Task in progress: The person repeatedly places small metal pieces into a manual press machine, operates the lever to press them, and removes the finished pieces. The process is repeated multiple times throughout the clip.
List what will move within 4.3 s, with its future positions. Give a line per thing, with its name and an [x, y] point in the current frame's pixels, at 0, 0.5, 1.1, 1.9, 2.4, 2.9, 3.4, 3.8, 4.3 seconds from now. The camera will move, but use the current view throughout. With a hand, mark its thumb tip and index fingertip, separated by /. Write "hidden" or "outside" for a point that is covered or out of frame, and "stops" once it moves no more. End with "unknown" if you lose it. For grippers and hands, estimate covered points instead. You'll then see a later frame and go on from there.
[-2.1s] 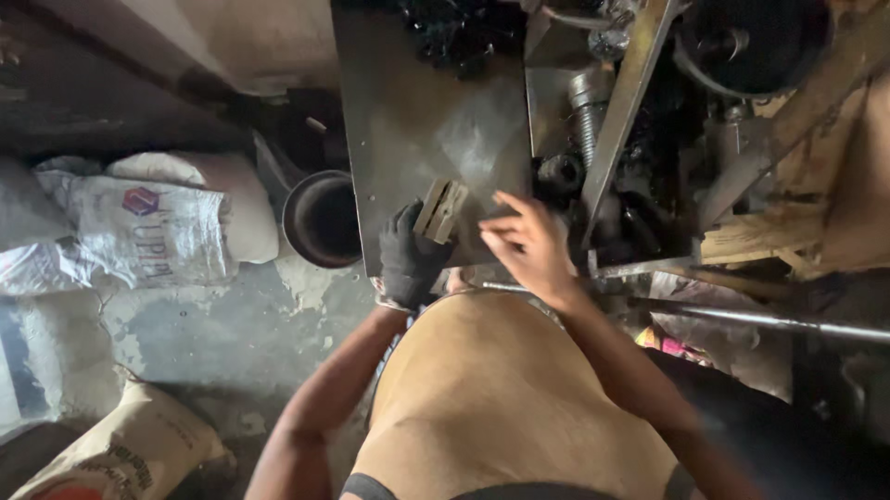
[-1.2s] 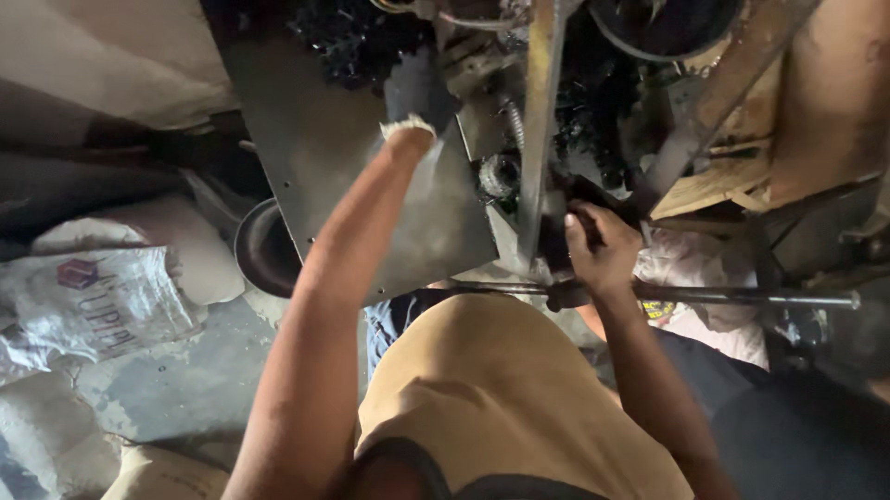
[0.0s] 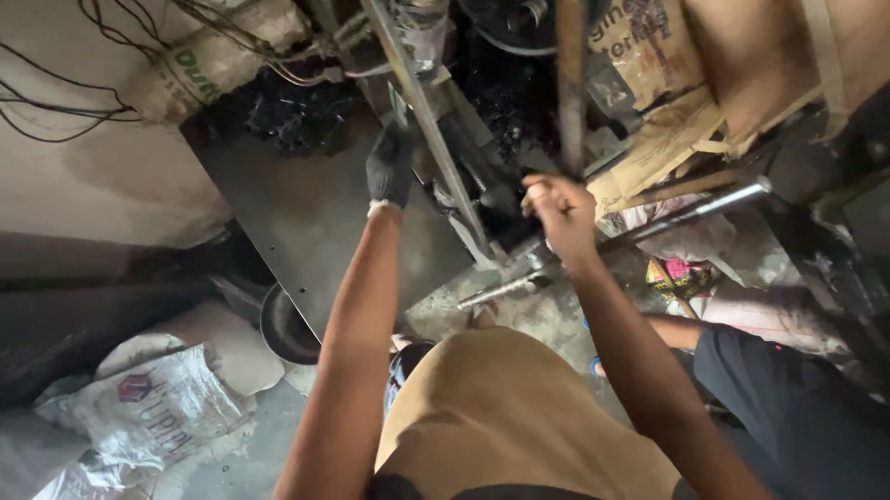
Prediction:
steel mold half with guide pins: [405, 106] [409, 84] stops
steel mold half with round cavities: [413, 111] [412, 77] stops
long steel screw handle bar: [549, 274] [546, 270] [545, 271] [563, 269] [542, 269] [531, 266] [514, 266] [510, 265] [518, 271]
small black-knobbed switch lever: hidden hidden hidden hidden hidden [657, 95] [628, 93] [590, 69] [586, 66]
left hand: [411, 136]/[399, 120] [355, 306]/[350, 286] [376, 321]/[376, 305] [475, 325]/[468, 324] [434, 353]/[420, 364] [482, 312]/[468, 313] [474, 315]/[470, 316] [468, 313]/[463, 312] [497, 313]/[480, 317]
right hand: [532, 188]/[526, 181] [622, 240]/[633, 215] [571, 300]/[559, 282] [742, 149]/[745, 140] [681, 143]/[664, 145] [686, 148]/[665, 147] [631, 96]/[627, 81] [598, 72]/[590, 64] [590, 67]/[587, 61]

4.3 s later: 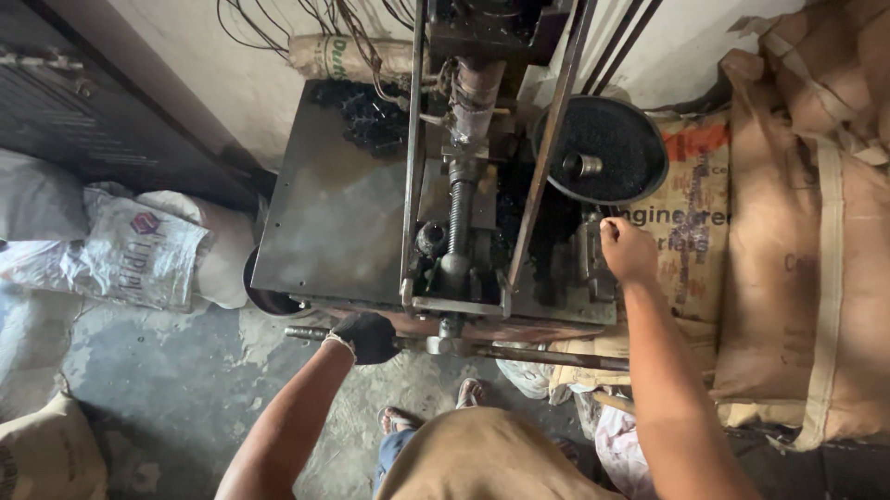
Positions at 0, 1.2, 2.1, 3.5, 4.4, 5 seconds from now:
long steel screw handle bar: [449, 346] [458, 347] [459, 347] [472, 333] [488, 345] [483, 356]
small black-knobbed switch lever: [612, 231] [618, 222] [618, 228] [638, 297] [644, 277] [635, 269]
left hand: [397, 350]/[384, 345] [401, 341]/[385, 341] [404, 344]/[386, 341] [404, 338]/[398, 331] [360, 325]/[351, 321] [353, 331]/[346, 322]
right hand: [603, 224]/[607, 221] [608, 215]/[614, 211] [611, 222]/[615, 216] [640, 285]/[647, 280] [662, 235]/[657, 231] [524, 129]/[524, 129]

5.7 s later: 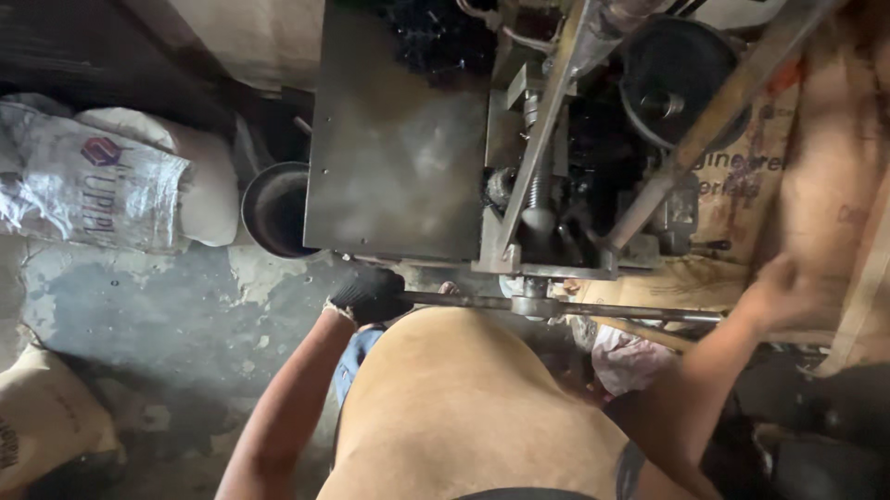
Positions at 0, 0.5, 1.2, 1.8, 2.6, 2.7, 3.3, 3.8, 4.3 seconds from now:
steel mold half with guide pins: [526, 83] [526, 83] [526, 83] [526, 83] [526, 83] [521, 96] [478, 113] [386, 215] [400, 186]
steel mold half with round cavities: [531, 76] [531, 76] [531, 76] [531, 76] [531, 76] [528, 89] [479, 121] [384, 221] [388, 206]
long steel screw handle bar: [534, 306] [545, 318] [533, 315] [545, 311] [530, 326] stops
left hand: [409, 303]/[398, 299] [405, 305]/[396, 305] [379, 246]/[384, 234] [380, 254]/[388, 243] [511, 126]/[504, 102] [527, 97]/[504, 64] [467, 110]/[453, 76] [379, 236]/[358, 178] [393, 183]/[403, 155]
right hand: [787, 258]/[778, 257] [818, 327]/[783, 322] [401, 302]/[408, 298] [730, 310]/[710, 297] [613, 77]/[608, 93] [583, 91]/[587, 105] [608, 128]/[601, 123] [541, 238]/[545, 238] [543, 233]/[547, 232]

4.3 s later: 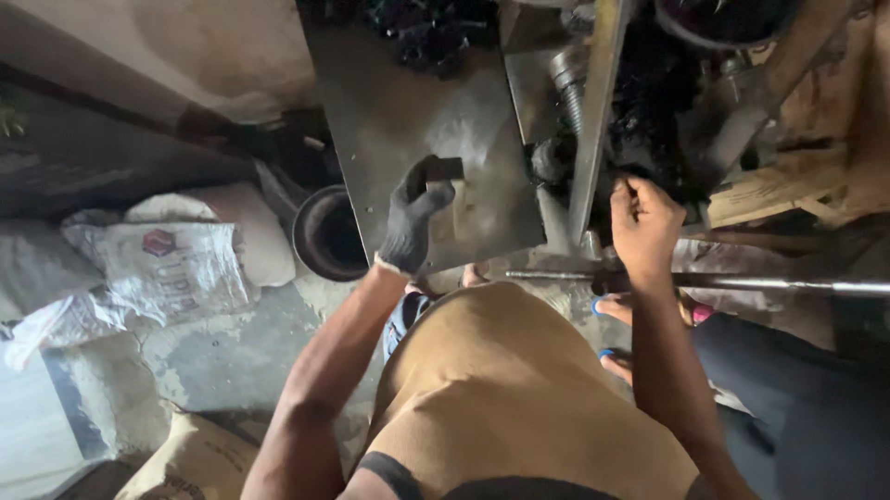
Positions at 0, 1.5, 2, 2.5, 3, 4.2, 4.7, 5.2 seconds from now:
steel mold half with guide pins: [444, 174] [410, 216] [397, 218] [403, 222] [410, 225] [485, 108] [527, 38] [534, 34]
steel mold half with round cavities: [442, 201] [454, 194] [454, 194] [454, 194] [460, 201] [499, 117] [534, 50] [541, 44]
black molded plastic piece: hidden [455, 200] [452, 191] [453, 52] hidden hidden hidden hidden
left hand: [453, 189]/[446, 150] [436, 245]/[383, 185] [421, 260]/[354, 192] [425, 259]/[370, 197] [427, 256]/[377, 199] [501, 135]/[470, 108] [519, 79]/[491, 37] [530, 53]/[521, 45]
right hand: [619, 182]/[623, 178] [529, 239]/[525, 231] [475, 182]/[482, 177] [467, 56]/[473, 58] [498, 208]/[450, 170] [630, 185]/[644, 165] [629, 185]/[634, 174] [629, 183]/[635, 180]

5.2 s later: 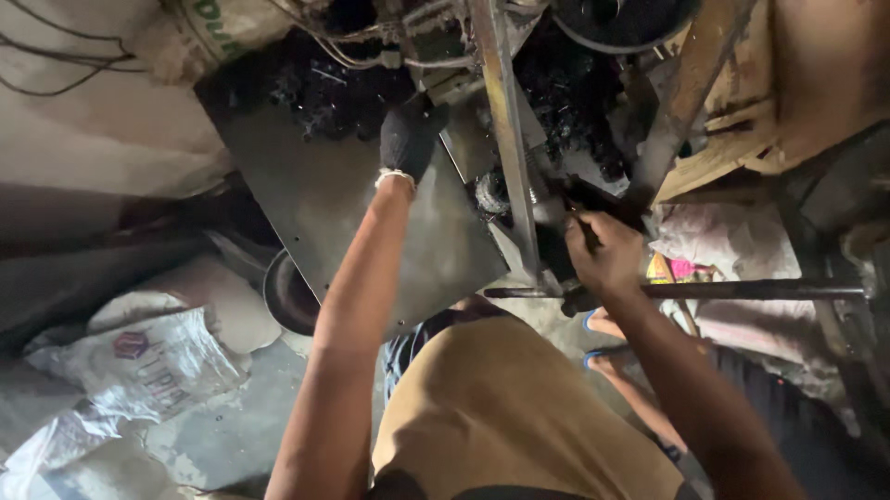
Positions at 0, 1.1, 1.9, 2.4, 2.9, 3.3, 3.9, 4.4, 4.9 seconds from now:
steel mold half with guide pins: [445, 92] [464, 68] stops
steel mold half with round cavities: [453, 100] [470, 61] stops
long steel screw handle bar: [587, 293] [589, 289] [572, 272] [587, 281] [569, 274] [583, 271] [534, 267] stops
small black-knobbed switch lever: hidden hidden hidden hidden hidden hidden [708, 107] [658, 78] [653, 70]
left hand: [446, 109]/[437, 100] [389, 299]/[384, 279] [410, 318]/[412, 304] [500, 321]/[487, 297] [459, 337]/[442, 328] [486, 348]/[472, 349] [486, 313]/[482, 313] [488, 326]/[480, 326] [499, 324]/[484, 328]
right hand: [570, 220]/[575, 216] [680, 282]/[678, 268] [716, 238]/[700, 250] [800, 199]/[821, 188] [730, 166]/[724, 168] [730, 160]/[713, 164] [767, 129]/[759, 122] [667, 85]/[668, 66] [661, 73]/[656, 63]

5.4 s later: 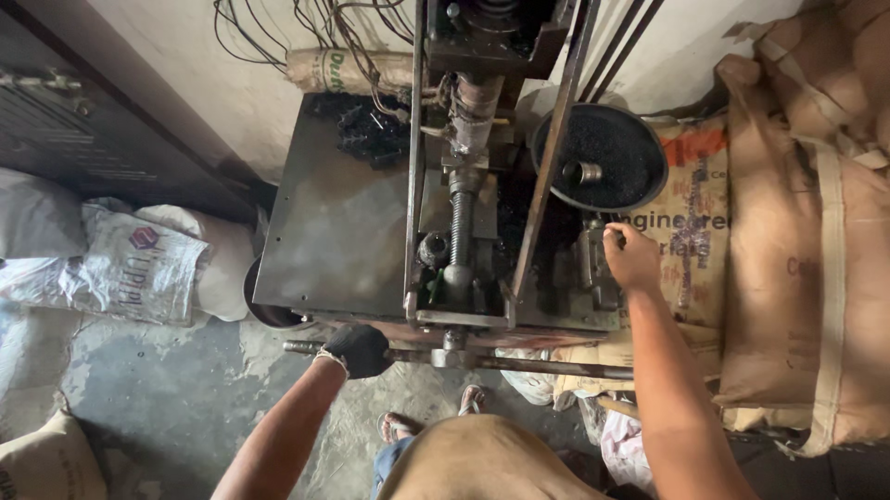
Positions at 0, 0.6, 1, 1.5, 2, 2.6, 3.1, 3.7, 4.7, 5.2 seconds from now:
long steel screw handle bar: [453, 358] [456, 359] [457, 358] [458, 359] [458, 356] [459, 361] [461, 358] [471, 362] [474, 358] [468, 341]
small black-knobbed switch lever: [615, 239] [617, 237] [618, 237] [623, 239] [624, 240] [635, 262] [642, 309] [646, 326] [642, 291] [639, 272]
left hand: [388, 355]/[375, 357] [391, 355]/[375, 358] [390, 353]/[375, 356] [394, 356]/[376, 356] [394, 356]/[381, 354] [398, 355]/[379, 358] [394, 356]/[384, 354] [369, 362]/[351, 354] [351, 357]/[338, 352] [354, 340]/[342, 340]
right hand: [608, 232]/[610, 225] [609, 230]/[613, 222] [611, 230]/[615, 220] [615, 231]/[618, 222] [620, 227]/[620, 221] [642, 228]/[638, 221] [644, 293]/[643, 291] [661, 308]/[660, 293] [592, 113]/[598, 105] [708, 227]/[738, 229]

